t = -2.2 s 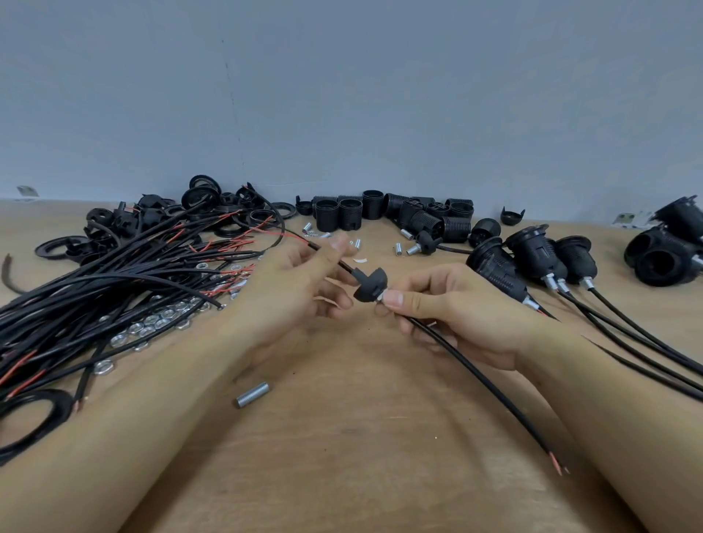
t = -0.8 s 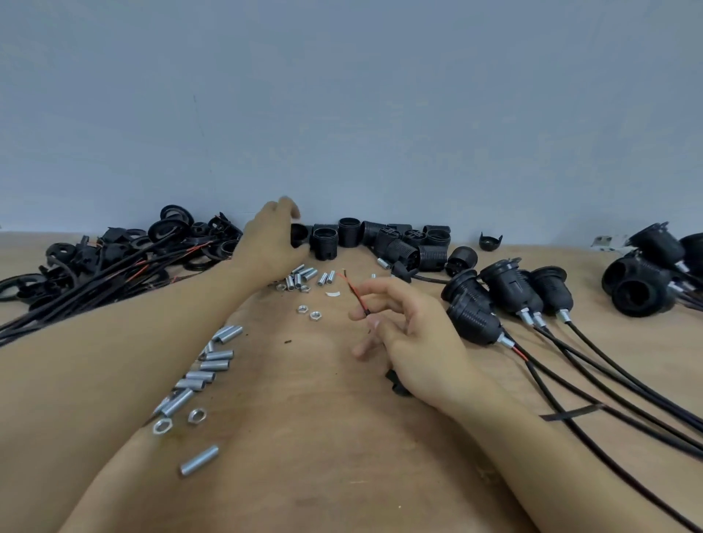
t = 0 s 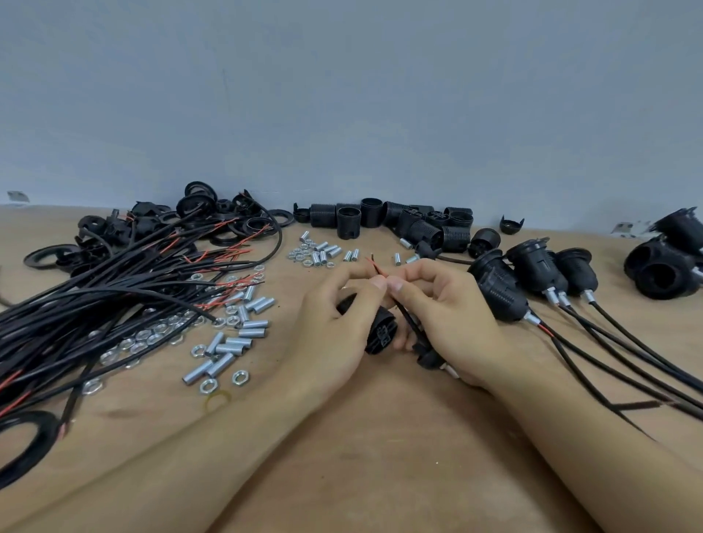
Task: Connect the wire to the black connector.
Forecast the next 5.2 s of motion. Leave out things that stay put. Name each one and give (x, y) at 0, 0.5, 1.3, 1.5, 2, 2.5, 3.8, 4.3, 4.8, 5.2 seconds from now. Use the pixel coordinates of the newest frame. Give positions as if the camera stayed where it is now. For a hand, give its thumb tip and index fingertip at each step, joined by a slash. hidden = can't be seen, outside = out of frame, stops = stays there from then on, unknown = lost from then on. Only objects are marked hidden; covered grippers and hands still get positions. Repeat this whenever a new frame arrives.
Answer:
black cable with red and black leads: (406, 316) (391, 265) (419, 299) (421, 300) (414, 316) (406, 323) (390, 282) (369, 301) (363, 294) (419, 314)
black cap with metal stem: (429, 355) (424, 356) (436, 367) (438, 368) (416, 375) hidden (419, 369) stops
black threaded socket body: (373, 326) (377, 319) (349, 305) (351, 305) (353, 311) (345, 308) (345, 301) (349, 304) (350, 304) (354, 311)
left hand: (378, 277)/(389, 281) (371, 273)/(373, 294) (343, 267)/(356, 293) (341, 263)/(356, 290) (334, 262)/(369, 292) (321, 263)/(354, 291) (324, 265)/(344, 286) (326, 261)/(357, 289) (327, 261)/(357, 288) (329, 263)/(357, 300)
right hand: (386, 280)/(383, 289) (390, 270)/(388, 272) (378, 298)/(390, 319) (379, 299)/(392, 318) (365, 303)/(372, 311) (353, 313)/(354, 311) (374, 289)/(370, 287) (374, 279)/(355, 281) (376, 290)/(370, 297) (371, 305)/(368, 312)

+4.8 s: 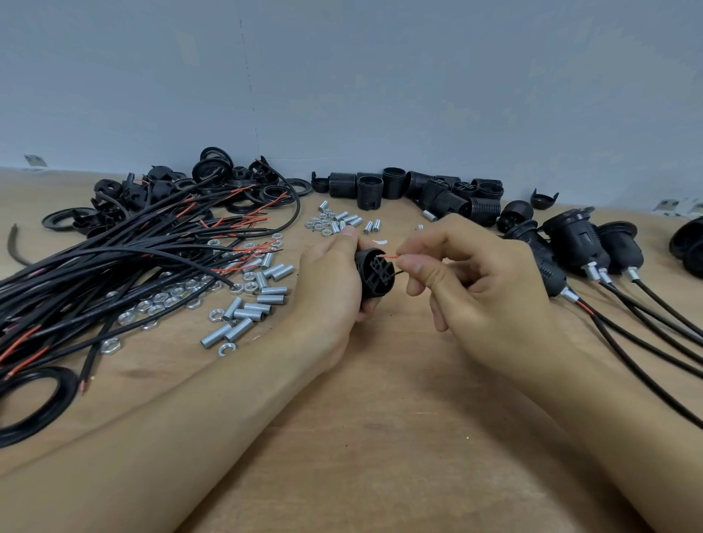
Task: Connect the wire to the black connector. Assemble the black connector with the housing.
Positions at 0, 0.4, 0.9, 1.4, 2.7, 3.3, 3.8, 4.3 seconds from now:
black cable with red and black leads: (392, 257) (454, 281) (444, 274) (450, 295) (417, 270) (451, 303) (462, 289) hidden
black cap with metal stem: (446, 334) (446, 336) (447, 338) (467, 323) (442, 274) (418, 284) (428, 270) (417, 288)
black threaded socket body: (375, 273) (379, 279) (382, 277) (380, 278) (368, 267) (388, 286) (388, 274) (389, 284)
left hand: (350, 227)/(382, 255) (352, 228)/(383, 267) (372, 221)/(391, 266) (401, 242)/(399, 263) (404, 255)/(395, 269) (384, 217)/(389, 261) (387, 234)/(393, 255) (411, 235)/(395, 270)
right hand: (407, 254)/(400, 261) (400, 271)/(398, 278) (395, 265)/(396, 275) (447, 214)/(442, 212) (416, 298)/(401, 230) (384, 311)/(379, 238) (394, 293)/(413, 245) (392, 307)/(390, 246)

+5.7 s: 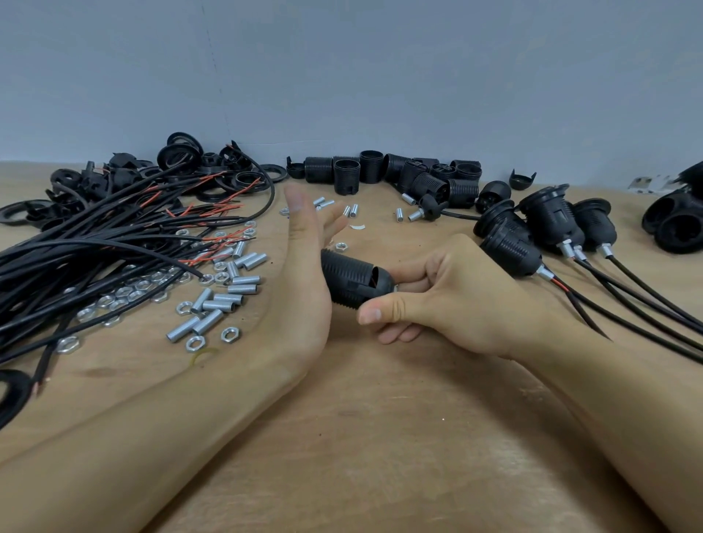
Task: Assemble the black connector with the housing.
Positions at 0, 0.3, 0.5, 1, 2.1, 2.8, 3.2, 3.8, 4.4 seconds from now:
black cable with red and black leads: hidden hidden hidden (472, 325) (487, 334) hidden hidden hidden hidden
black cap with metal stem: (381, 285) (385, 288) (401, 283) (398, 285) (401, 280) (391, 264) (391, 267) (398, 260) (407, 240)
black threaded socket body: (348, 278) (352, 282) (377, 285) (372, 287) (386, 279) (358, 258) (357, 263) (362, 253) (374, 236)
black plastic ring: hidden hidden hidden hidden hidden hidden hidden (243, 100) (361, 217)
right hand: (364, 319)/(346, 297) (367, 318)/(354, 310) (386, 307)/(370, 306) (387, 314)/(371, 314) (389, 303)/(371, 301) (367, 276)/(360, 273) (366, 280)/(363, 282) (379, 268)/(364, 274) (393, 242)/(386, 252)

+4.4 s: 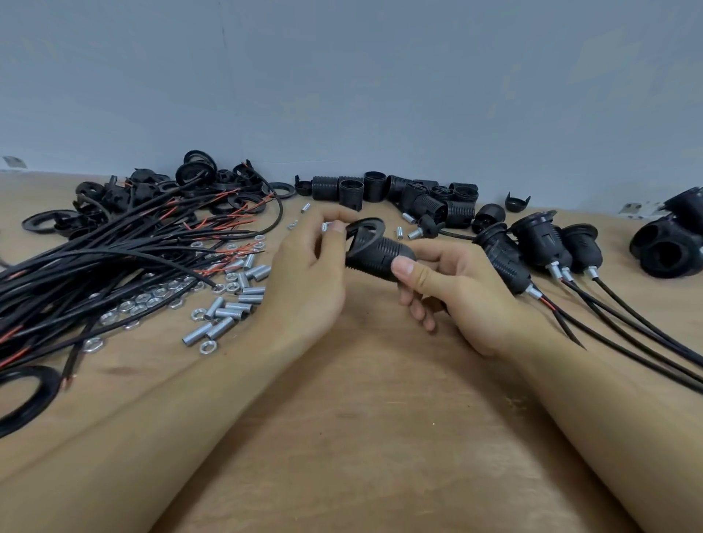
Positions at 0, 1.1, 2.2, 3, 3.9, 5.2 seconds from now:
black cap with metal stem: (404, 259) (423, 253) (399, 270) (415, 247) (413, 257) (419, 251)
black threaded socket body: (375, 255) (388, 253) (369, 260) (386, 237) (384, 244) (387, 243)
black plastic ring: (364, 236) (362, 253) (343, 254) (348, 273) (360, 237) (363, 240)
left hand: (339, 220)/(361, 220) (353, 272)/(374, 228) (344, 224)/(363, 220) (331, 217)/(350, 211) (347, 239)/(345, 213) (333, 228)/(356, 200)
right hand: (391, 260)/(385, 269) (406, 260)/(402, 256) (382, 290)/(390, 257) (395, 267)/(410, 248) (389, 276)/(411, 258) (401, 265)/(400, 255)

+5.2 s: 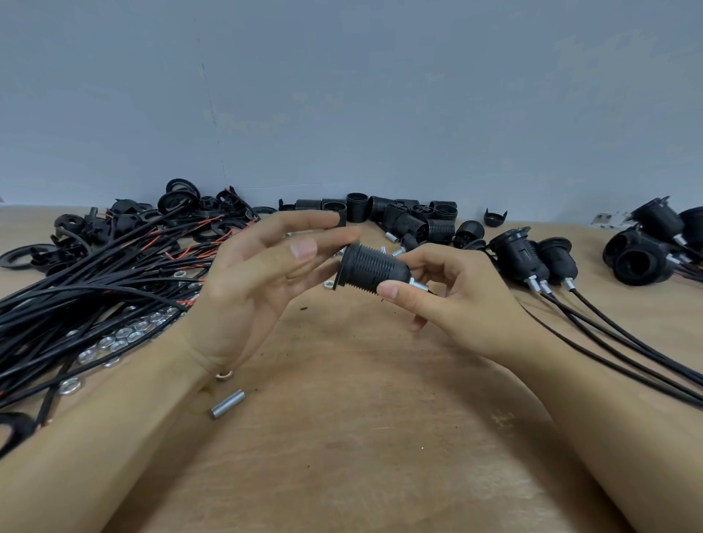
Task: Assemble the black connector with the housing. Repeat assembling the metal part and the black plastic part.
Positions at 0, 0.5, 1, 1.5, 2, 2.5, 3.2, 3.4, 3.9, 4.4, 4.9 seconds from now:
black cap with metal stem: (399, 274) (398, 271) (403, 263) (455, 240) (451, 241) stops
black threaded socket body: (367, 268) (368, 266) (374, 257) (436, 241) (429, 240) stops
black plastic ring: (344, 265) (348, 260) (357, 252) (424, 241) (420, 240) stops
threaded metal tube: hidden hidden hidden hidden hidden (251, 286) (278, 276) (281, 275) (349, 286) (349, 281) (350, 270)
metal hex nut: (328, 284) (328, 284) (328, 284) (328, 284) (328, 284) (341, 291) (357, 300) (362, 303) (351, 276) (354, 281) (357, 270)
left hand: (312, 257)/(335, 227) (249, 194)/(298, 228) (298, 227)/(319, 217) (346, 299)/(353, 291) (256, 289)/(253, 297) (222, 279)/(248, 272) (257, 287)/(273, 276) (259, 297)/(276, 283) (346, 294)/(350, 267) (343, 272)/(338, 251) (336, 265)/(346, 271)
right hand: (382, 288)/(381, 278) (383, 287)/(381, 278) (385, 274)/(383, 263) (482, 245)/(488, 236) (398, 268)/(393, 264) (327, 313)/(318, 275) (360, 307)/(355, 305) (365, 301)/(353, 288) (360, 288)/(359, 274) (361, 286)/(356, 269) (362, 279)/(359, 256)

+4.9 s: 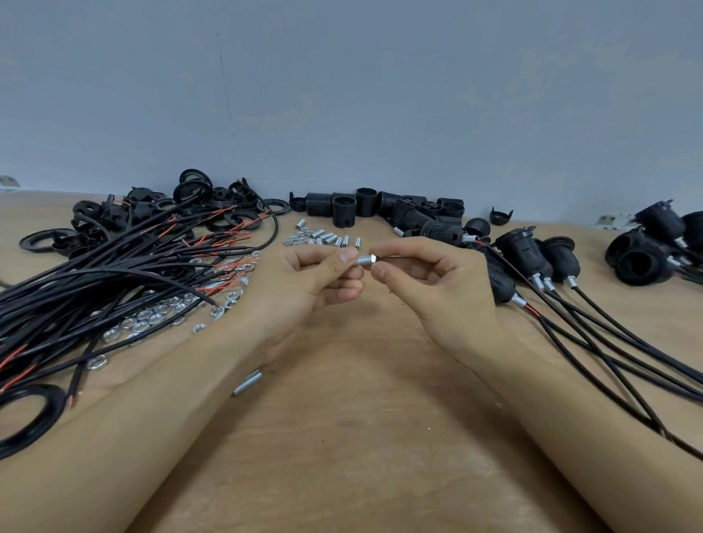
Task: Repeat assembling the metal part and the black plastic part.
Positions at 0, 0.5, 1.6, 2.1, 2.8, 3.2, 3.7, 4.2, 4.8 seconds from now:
threaded metal tube: (364, 260) (368, 261) (367, 265) (369, 262) (374, 263) (374, 266) (377, 269) (371, 273) (372, 263)
left hand: (351, 255)/(360, 262) (360, 260)/(366, 259) (356, 261)/(371, 266) (355, 257)/(368, 261) (362, 256)/(376, 260) (362, 259)/(376, 263) (370, 269)/(378, 272) (368, 278)/(373, 261) (361, 267)/(375, 268)
right hand: (375, 269)/(373, 248) (377, 269)/(375, 250) (376, 268)/(377, 260) (373, 271)/(376, 271) (380, 271)/(368, 262) (380, 272)/(374, 267) (383, 266)/(381, 276) (375, 275)/(364, 282) (376, 275)/(375, 265)

